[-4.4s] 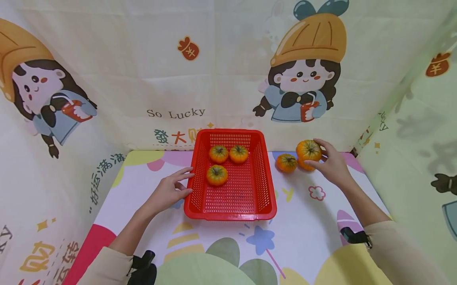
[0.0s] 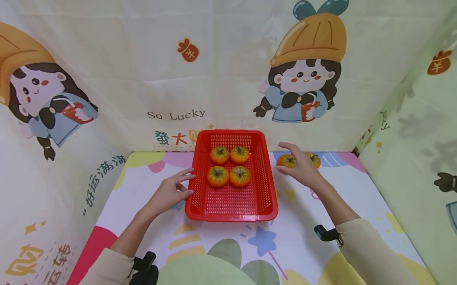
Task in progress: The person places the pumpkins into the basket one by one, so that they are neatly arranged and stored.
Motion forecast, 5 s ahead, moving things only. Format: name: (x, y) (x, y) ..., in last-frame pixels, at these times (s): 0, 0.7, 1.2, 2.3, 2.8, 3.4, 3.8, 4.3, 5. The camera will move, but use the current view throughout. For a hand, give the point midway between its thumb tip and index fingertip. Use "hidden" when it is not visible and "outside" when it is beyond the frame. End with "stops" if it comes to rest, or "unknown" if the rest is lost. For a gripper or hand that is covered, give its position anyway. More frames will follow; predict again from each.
small orange pumpkin: (313, 160) (313, 160) (309, 161) (313, 159) (307, 157) (287, 161) (264, 167) (238, 183) (222, 200)
right hand: (278, 156) (315, 154) (315, 160) (317, 158) (310, 157) (289, 162) (266, 170) (238, 185) (221, 203)

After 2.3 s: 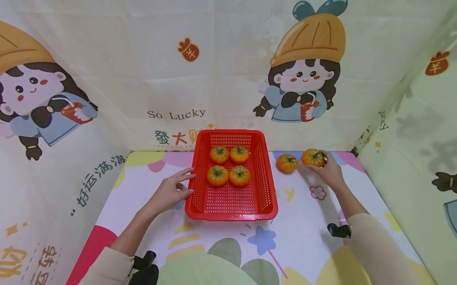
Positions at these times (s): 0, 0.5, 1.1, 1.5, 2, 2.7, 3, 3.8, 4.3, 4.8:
small orange pumpkin: (313, 159) (307, 157) (287, 161) (264, 167) (239, 183) (223, 200) (218, 202) stops
right hand: (316, 158) (310, 157) (289, 162) (266, 169) (239, 185) (221, 202) (218, 203) (214, 204) (214, 205) (219, 199)

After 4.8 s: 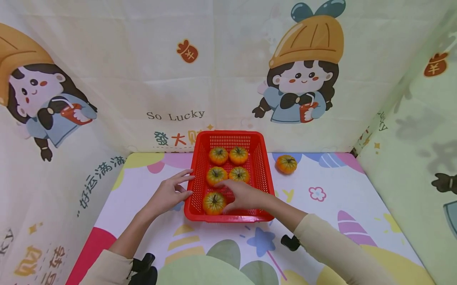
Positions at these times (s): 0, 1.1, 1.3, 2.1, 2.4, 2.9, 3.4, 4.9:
small orange pumpkin: (286, 165) (286, 165) (286, 165) (286, 164) (285, 164) (287, 163) (290, 162) (250, 182)
right hand: (218, 200) (279, 160) (286, 158) (289, 160) (289, 162) (290, 163) (291, 161) (250, 184)

